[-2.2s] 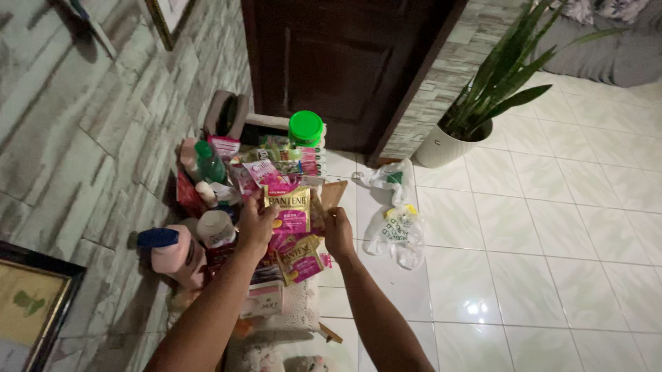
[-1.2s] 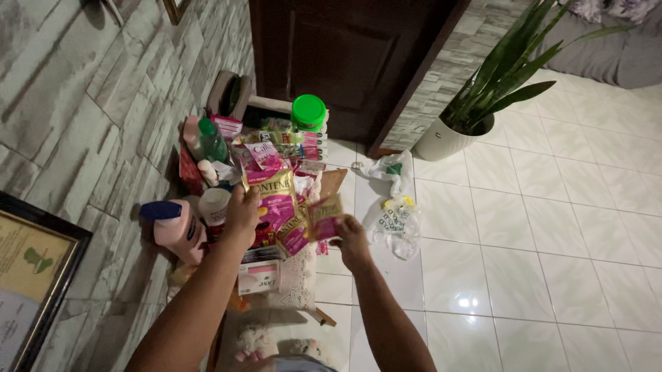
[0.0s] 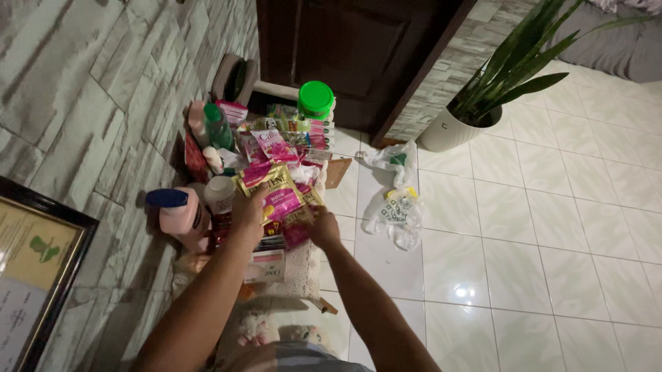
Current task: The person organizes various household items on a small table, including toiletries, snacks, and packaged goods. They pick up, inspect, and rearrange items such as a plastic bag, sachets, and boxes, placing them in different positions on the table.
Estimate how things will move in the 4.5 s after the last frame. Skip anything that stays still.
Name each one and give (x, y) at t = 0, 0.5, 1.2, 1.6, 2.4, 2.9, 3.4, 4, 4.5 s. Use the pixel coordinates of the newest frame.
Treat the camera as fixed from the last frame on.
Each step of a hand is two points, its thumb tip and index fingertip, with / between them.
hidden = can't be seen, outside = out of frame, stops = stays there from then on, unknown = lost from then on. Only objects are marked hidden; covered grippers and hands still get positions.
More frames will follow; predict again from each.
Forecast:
bunch of pink and gold Pantene sachets: (272, 192) (287, 204) (263, 204) (285, 204) (261, 184) (261, 175) (264, 182) (296, 185) (296, 189)
left hand: (265, 185)/(259, 176) (270, 192)/(268, 190) (254, 198)/(253, 191) (274, 197)/(275, 192) (262, 183)/(264, 174) (260, 172)/(262, 166) (249, 184)/(260, 174) (284, 190)/(294, 184) (281, 190)/(295, 182)
right hand: (307, 219)/(315, 212) (321, 206)/(316, 196) (322, 205)/(322, 202) (311, 202)/(311, 205) (294, 201)/(294, 188) (282, 204)/(285, 204) (336, 189)/(333, 181) (342, 192)/(336, 185) (319, 216)/(316, 187)

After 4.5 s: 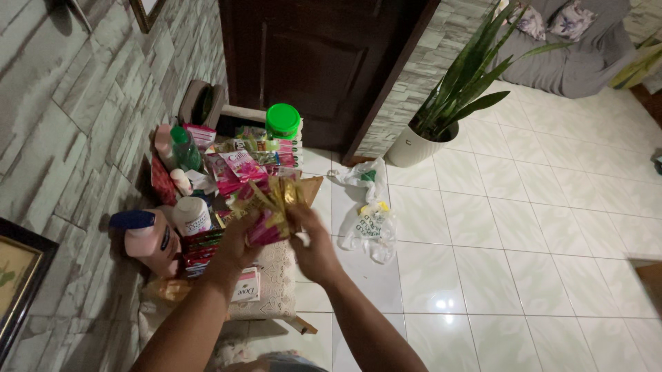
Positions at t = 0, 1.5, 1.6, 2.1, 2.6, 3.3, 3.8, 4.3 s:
bunch of pink and gold Pantene sachets: (268, 208) (297, 232) (299, 233) (304, 240) (304, 236) (294, 233) (292, 235) (274, 244)
pink and gold Pantene sachet: hidden (257, 222) (254, 225) (258, 233) (275, 202) (274, 210) hidden hidden
left hand: (253, 210)/(267, 202) (245, 216)/(240, 216) (242, 223)/(237, 219) (247, 228)/(250, 226) (259, 184)/(258, 187) (269, 184)/(264, 182) (285, 211)/(288, 208) (240, 243)/(257, 248)
right hand: (291, 232)/(286, 205) (301, 241)/(299, 239) (306, 240)/(303, 237) (312, 246)/(307, 241) (317, 242)/(309, 234) (310, 239)/(296, 229) (309, 235)/(300, 227) (291, 245)/(279, 239)

